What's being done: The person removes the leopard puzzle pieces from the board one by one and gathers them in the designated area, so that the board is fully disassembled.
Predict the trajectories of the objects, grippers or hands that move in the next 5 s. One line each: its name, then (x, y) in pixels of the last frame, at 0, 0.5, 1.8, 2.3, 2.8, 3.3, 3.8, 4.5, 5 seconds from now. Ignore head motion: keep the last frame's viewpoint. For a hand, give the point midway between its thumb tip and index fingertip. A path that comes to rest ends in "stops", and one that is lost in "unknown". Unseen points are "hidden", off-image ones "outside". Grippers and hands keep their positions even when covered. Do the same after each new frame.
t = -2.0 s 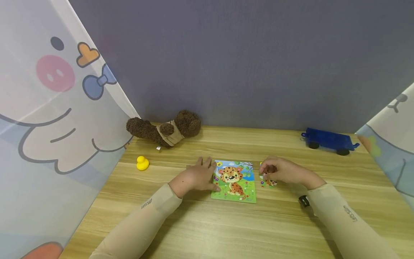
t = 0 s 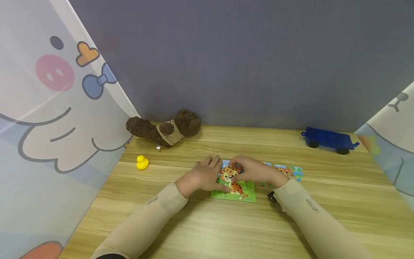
puzzle piece with leopard nose and mouth: (230, 179) (231, 178) (232, 178) (232, 178) (232, 178) (231, 177) (232, 175) (243, 170) (276, 179)
right hand: (230, 174) (229, 180) (230, 182) (228, 183) (228, 182) (228, 180) (228, 178) (239, 170) (273, 179)

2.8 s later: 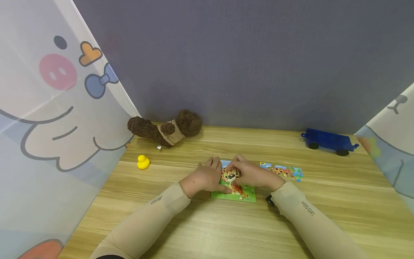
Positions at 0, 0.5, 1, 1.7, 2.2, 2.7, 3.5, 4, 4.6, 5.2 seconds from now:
puzzle piece with leopard nose and mouth: (232, 178) (231, 177) (233, 175) (244, 170) (276, 179) (285, 183) stops
right hand: (229, 182) (229, 180) (229, 178) (240, 170) (273, 179) (284, 184) (284, 183) (285, 179) (275, 172) (256, 166)

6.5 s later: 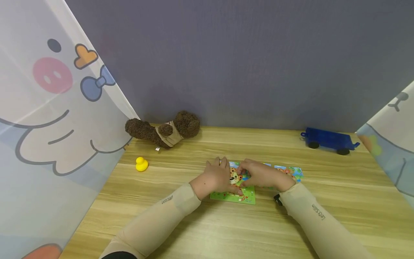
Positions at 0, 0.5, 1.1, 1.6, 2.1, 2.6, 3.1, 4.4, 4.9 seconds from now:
puzzle piece with blue pond and grass: (245, 179) (245, 180) (246, 179) (247, 179) (245, 179) (254, 173) (275, 173) (301, 187) (300, 187)
left hand: (236, 180) (236, 180) (236, 181) (234, 188) (234, 189) (236, 182) stops
right hand: (240, 185) (241, 185) (241, 184) (241, 182) (242, 179) (254, 169) (278, 168) (300, 185) (299, 185)

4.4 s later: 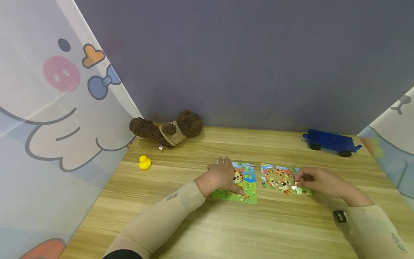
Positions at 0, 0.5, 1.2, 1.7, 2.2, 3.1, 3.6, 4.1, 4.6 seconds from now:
left hand: (237, 181) (238, 181) (236, 173) (217, 167) unknown
right hand: (301, 185) (300, 185) (282, 170) (239, 172) (222, 187) (224, 192) stops

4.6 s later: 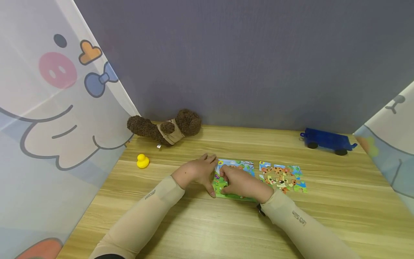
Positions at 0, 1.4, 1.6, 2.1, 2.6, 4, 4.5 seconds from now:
green grass corner puzzle piece: (221, 189) (222, 186) (225, 181) (257, 172) (268, 192) (267, 198) (266, 200)
right hand: (221, 190) (220, 185) (221, 182) (256, 172) (271, 190) (269, 194) (260, 179)

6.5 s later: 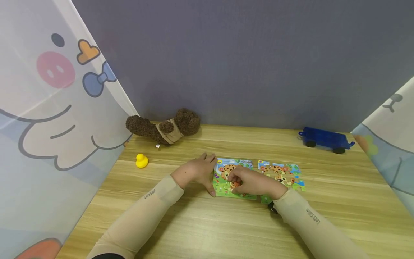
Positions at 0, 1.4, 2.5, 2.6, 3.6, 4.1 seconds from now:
puzzle piece with leopard legs and grass: (235, 189) (235, 187) (237, 185) (239, 182) (281, 182) (288, 200)
right hand: (231, 191) (231, 188) (233, 183) (235, 180) (286, 180) (289, 199)

